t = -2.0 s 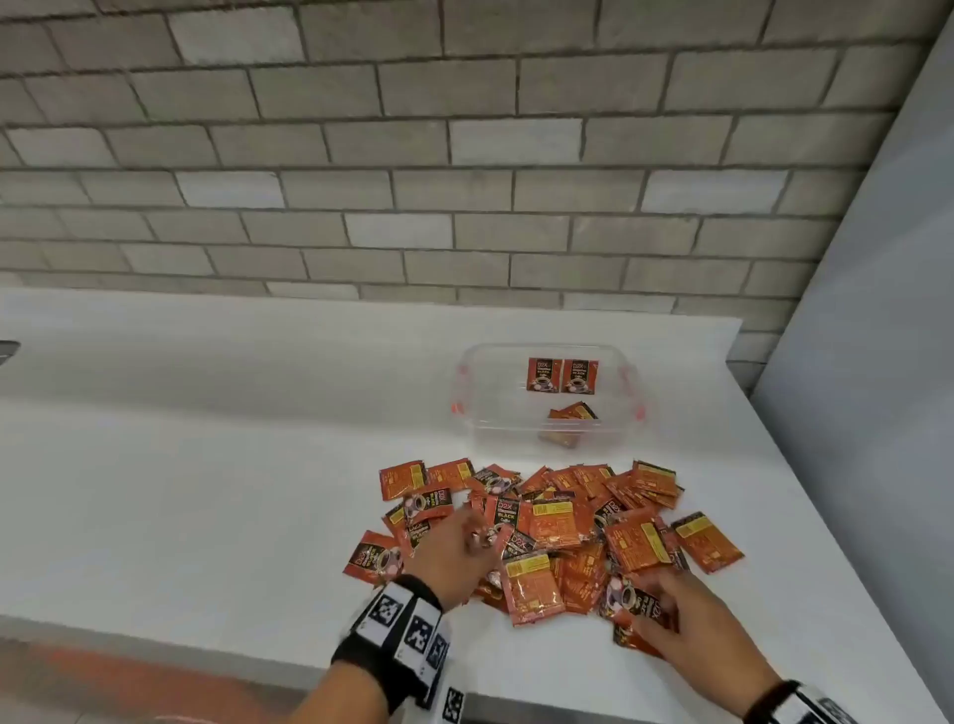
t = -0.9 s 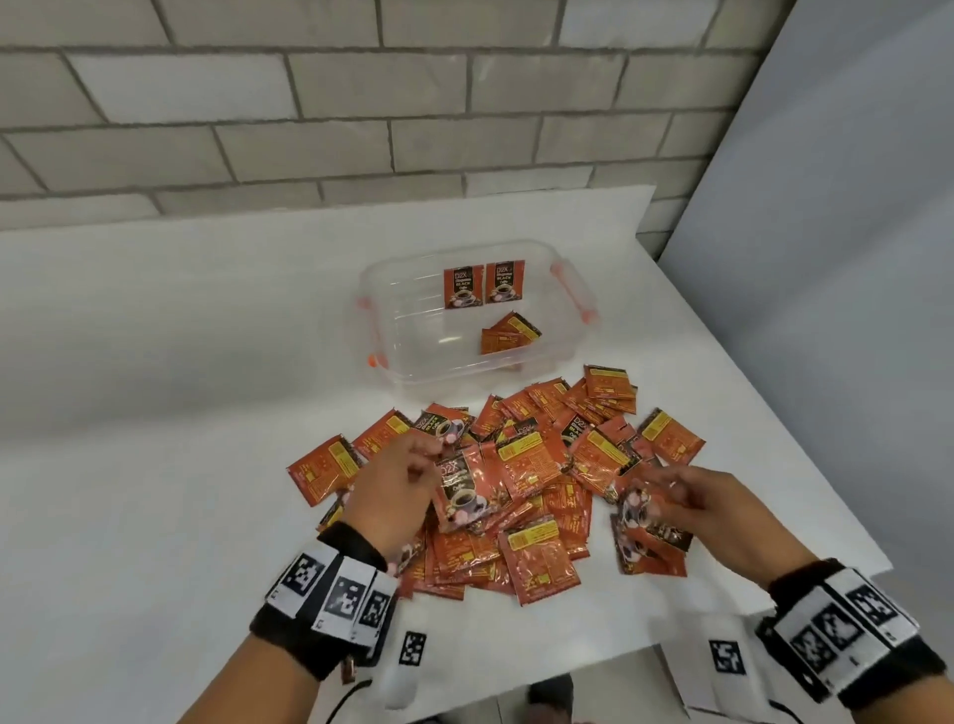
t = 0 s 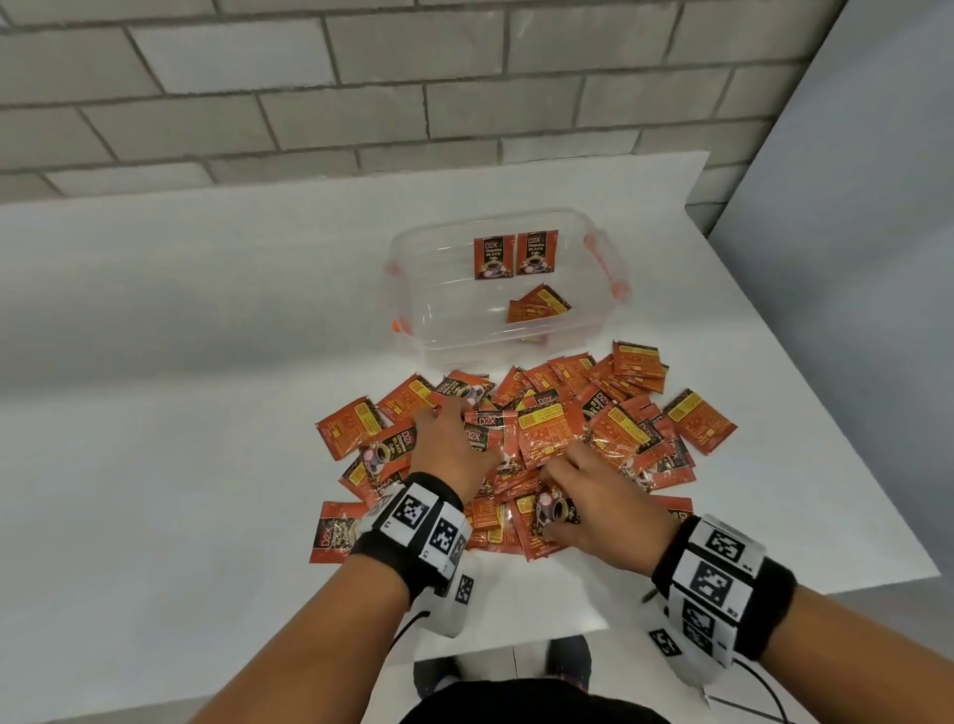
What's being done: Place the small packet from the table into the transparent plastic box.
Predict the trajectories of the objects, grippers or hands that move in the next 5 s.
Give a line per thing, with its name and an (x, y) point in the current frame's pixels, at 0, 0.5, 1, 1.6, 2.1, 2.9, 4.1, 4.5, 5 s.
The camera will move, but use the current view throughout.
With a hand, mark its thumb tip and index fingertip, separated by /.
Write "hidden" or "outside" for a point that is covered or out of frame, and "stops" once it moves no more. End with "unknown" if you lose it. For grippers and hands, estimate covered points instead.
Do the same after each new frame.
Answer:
bunch of orange coffee packets: (486, 440) (502, 421) (542, 421) (542, 397) (467, 296) (471, 314) (455, 311) stops
bunch of orange coffee packets: (556, 508) (639, 440) (622, 433) (624, 425) (596, 293) (516, 311) (525, 307) stops
bunch of orange and yellow packets: (349, 427) (349, 427) (349, 427) (349, 427) hidden hidden (379, 414) stops
left hand: (501, 454)/(472, 405) (528, 436)/(504, 399) (554, 450)/(523, 393) (553, 423)/(534, 385) (460, 276)/(457, 272) (470, 264)/(442, 266) (381, 432)/(362, 417) (367, 434)/(334, 398) (378, 436)/(333, 405)
right hand: (537, 525)/(534, 472) (622, 456)/(626, 417) (607, 449)/(634, 403) (609, 444)/(633, 404) (605, 284)/(603, 266) (525, 284)/(547, 288) (507, 389)/(511, 374) (462, 452)/(497, 402) (468, 444)/(483, 400)

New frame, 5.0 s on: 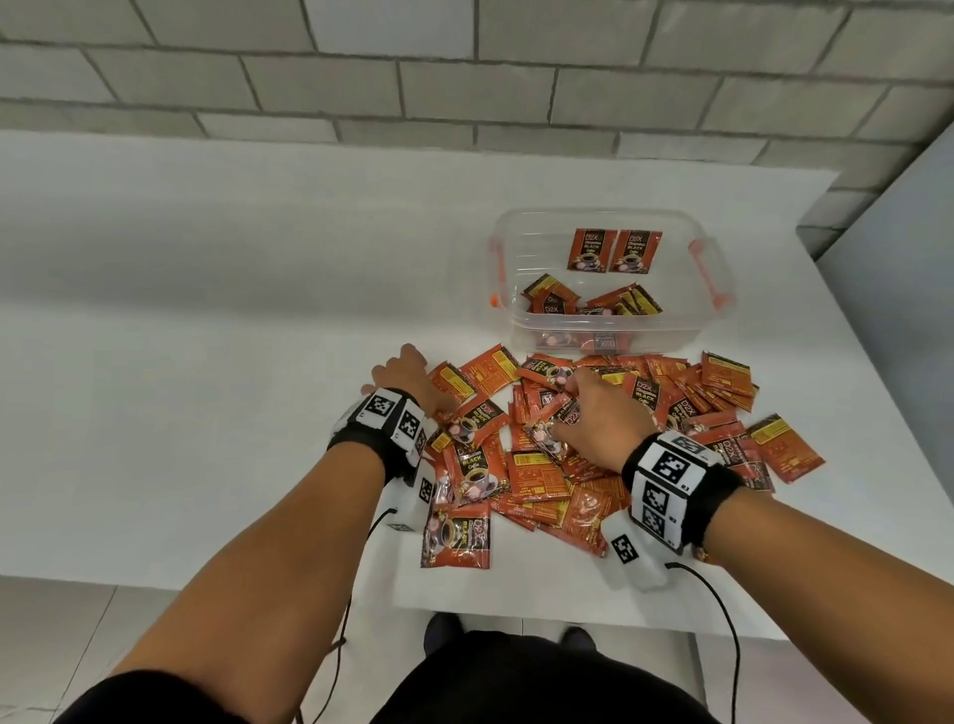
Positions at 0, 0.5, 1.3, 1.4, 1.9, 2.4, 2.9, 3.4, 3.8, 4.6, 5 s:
bunch of orange and yellow packets: (452, 384) (475, 406) (495, 362) (497, 363) (477, 349) (537, 231) (576, 289) (557, 299) stops
bunch of orange coffee packets: (555, 425) (579, 410) (570, 413) (578, 403) (622, 376) (627, 269) (618, 291) (605, 288) stops
bunch of orange coffee packets: hidden hidden hidden hidden (554, 364) (554, 364) (554, 364) (554, 364) (558, 383) (556, 379) (551, 379)
left hand: (457, 402)/(419, 366) (484, 432)/(470, 391) (500, 395)/(476, 359) (501, 397)/(475, 359) (488, 368)/(457, 348) (549, 239)/(541, 235) (578, 304)/(565, 290) (559, 333)/(533, 354) (555, 397)/(544, 389) (555, 410)/(543, 343) (551, 403)/(543, 340)
right hand: (548, 425)/(566, 386) (562, 408)/(587, 384) (555, 409)/(580, 380) (564, 402)/(586, 374) (606, 373)/(613, 354) (644, 248)/(634, 267) (624, 271)/(635, 270) (657, 372)/(656, 363) (632, 398)/(639, 354) (611, 405)/(629, 352) (609, 395)/(626, 354)

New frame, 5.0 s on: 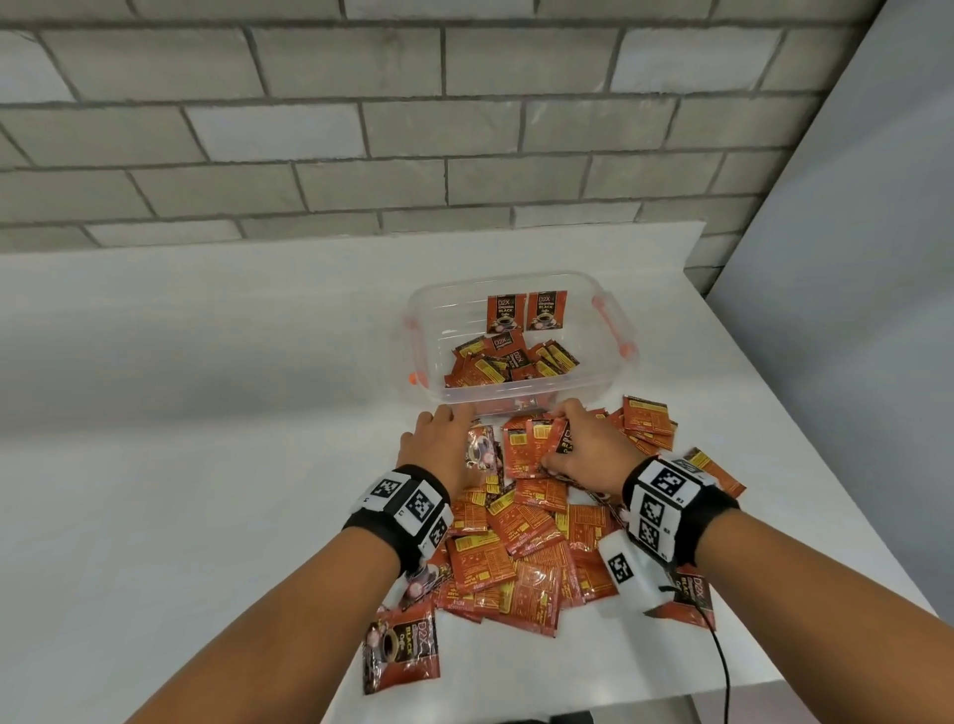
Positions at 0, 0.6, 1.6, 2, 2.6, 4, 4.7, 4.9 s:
bunch of orange coffee packets: (481, 449) (474, 448) (478, 452) (473, 442) (481, 342) (462, 361) stops
bunch of orange coffee packets: (534, 445) (524, 451) (550, 443) (549, 419) (537, 341) (531, 361) stops
bunch of orange and yellow packets: hidden hidden hidden hidden (488, 445) (479, 449) (466, 463) (465, 461)
bunch of orange coffee packets: hidden hidden hidden hidden (659, 516) (648, 501) (661, 507) (662, 501)
left hand: (485, 474)/(468, 411) (480, 474)/(467, 413) (477, 477)/(461, 412) (472, 457)/(464, 404) (469, 343)/(467, 336) (483, 469)/(443, 433) (486, 489)/(449, 447) (480, 483)/(440, 441)
right hand: (539, 457)/(549, 413) (523, 472)/(533, 422) (541, 448)/(552, 425) (563, 406)/(553, 399) (546, 343)/(547, 316) (632, 516)/(647, 469) (640, 535)/(678, 494) (646, 525)/(690, 484)

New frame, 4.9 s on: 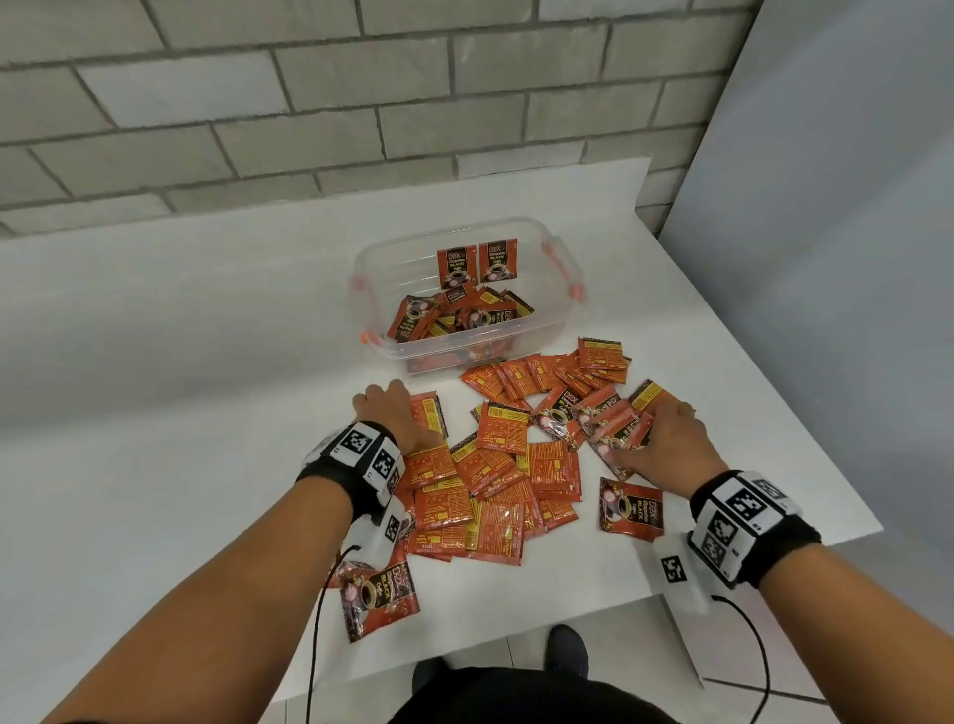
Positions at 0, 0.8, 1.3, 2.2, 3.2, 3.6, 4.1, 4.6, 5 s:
bunch of orange and yellow packets: (426, 415) (490, 403) (512, 421) (434, 301) (431, 316) stops
bunch of orange coffee packets: (617, 431) (642, 431) (629, 423) (488, 282) (487, 306) stops
bunch of orange coffee packets: (559, 413) (559, 413) (559, 413) hidden (573, 406) (568, 405) (579, 411) (580, 410) (550, 397)
bunch of orange coffee packets: hidden hidden hidden (612, 415) (616, 413) (611, 418) (659, 408) (662, 413) (657, 502)
left hand: (443, 435)/(401, 399) (504, 433)/(482, 384) (519, 448)/(497, 391) (429, 304)/(417, 290) (583, 417)/(559, 382) (582, 422)/(551, 368) (590, 421)/(572, 385) (589, 424)/(561, 385) (566, 399)/(546, 376)
right hand: (603, 455)/(644, 414) (627, 452)/(643, 421) (617, 446)/(648, 421) (495, 260)/(500, 267) (609, 411)/(637, 385) (601, 418)/(624, 405) (660, 408)/(670, 377) (663, 423)/(677, 396) (663, 513)/(640, 473)

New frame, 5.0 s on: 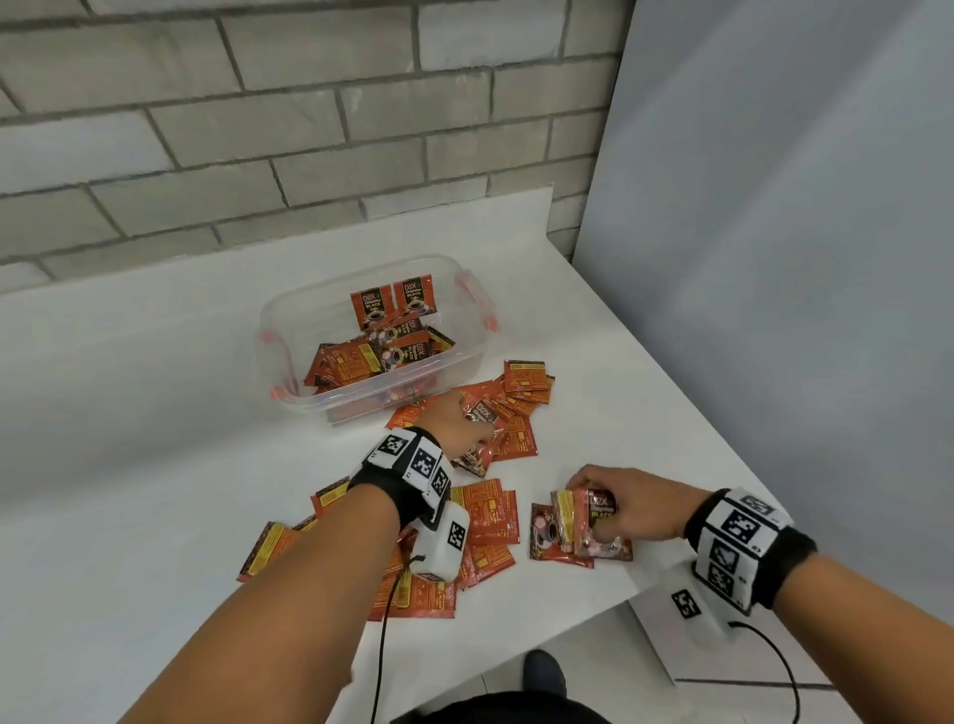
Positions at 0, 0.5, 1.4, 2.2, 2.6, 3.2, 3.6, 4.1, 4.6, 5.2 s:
bunch of orange coffee packets: (479, 428) (432, 451) (434, 428) (357, 354) (338, 353) stops
bunch of orange coffee packets: (584, 522) (562, 525) (559, 449) (388, 336) stops
bunch of orange and yellow packets: hidden hidden hidden (406, 420) (406, 420) (437, 439) (429, 456) (389, 435) (448, 438) (435, 434)
bunch of orange and yellow packets: (525, 379) (525, 379) (525, 379) (525, 379) (525, 379) (525, 379) (519, 377) (531, 410) (548, 409) (554, 412)
left hand: (489, 431)/(470, 408) (445, 467)/(419, 442) (435, 443)/(434, 415) (338, 346)/(316, 317) (357, 371)/(361, 365) (427, 445)/(416, 435) (428, 467)/(409, 427) (393, 450)/(388, 403) (467, 452)/(425, 418) (429, 462)/(400, 417)
right hand: (589, 533)/(566, 496) (569, 543)/(556, 497) (561, 452)/(558, 437) (389, 332)/(398, 310) (465, 337)/(458, 330) (475, 433)/(448, 415) (526, 384)/(519, 364) (533, 422)/(541, 372) (538, 412)/(539, 383) (533, 422)/(536, 387)

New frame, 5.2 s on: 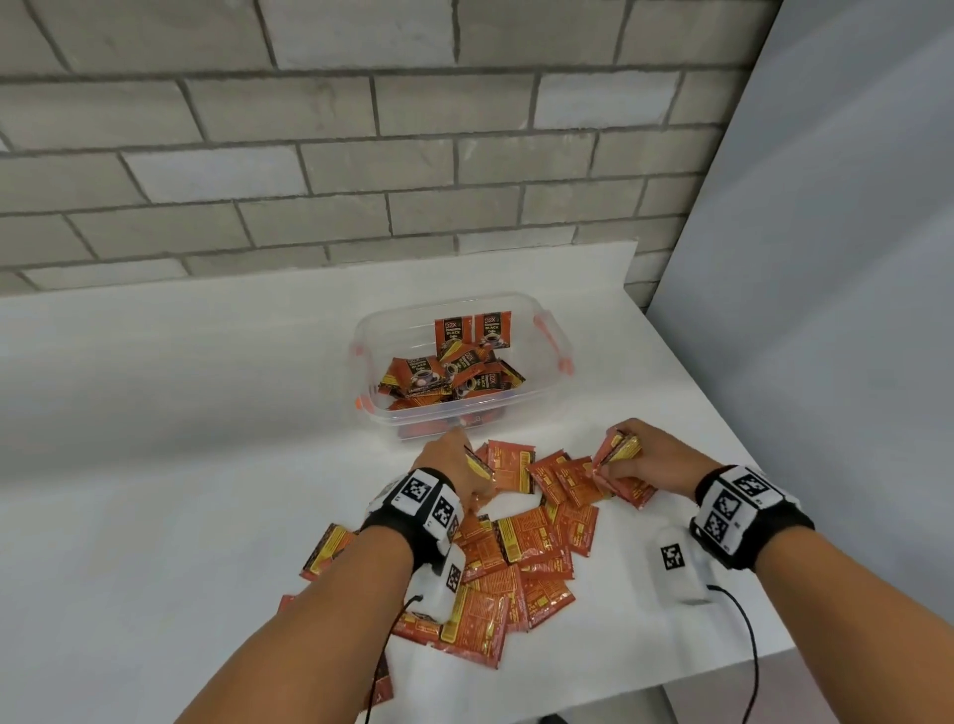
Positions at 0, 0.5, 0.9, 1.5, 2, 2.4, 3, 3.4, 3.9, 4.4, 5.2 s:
bunch of orange and yellow packets: (496, 466) (506, 461) (528, 466) (533, 461) (512, 433) (424, 352) (410, 365) stops
bunch of orange and yellow packets: (620, 464) (602, 480) (609, 488) (610, 484) (599, 448) (482, 355) (462, 372) stops
bunch of orange and yellow packets: hidden hidden hidden hidden hidden (470, 470) (470, 470) (501, 464) (497, 458) (530, 518) (445, 468)
bunch of orange and yellow packets: hidden hidden hidden hidden hidden (579, 462) (579, 462) (580, 461) (582, 517) (576, 506) (534, 513)
left hand: (491, 493)/(466, 443) (516, 481)/(490, 427) (524, 488)/(512, 448) (519, 493)/(512, 442) (517, 442)/(509, 432) (437, 349)/(411, 342) (441, 408)/(433, 420) (498, 475)/(476, 438) (500, 487)/(468, 426) (542, 558)/(535, 505) (468, 489)/(445, 449)
right hand: (598, 470)/(604, 436) (590, 501)/(606, 466) (598, 499)/(603, 474) (603, 482)/(612, 469) (617, 445)/(605, 437) (487, 354)/(487, 343) (588, 399)/(589, 386) (573, 470)/(593, 433) (574, 540)/(568, 499) (573, 530)/(584, 482) (536, 541)/(524, 492)

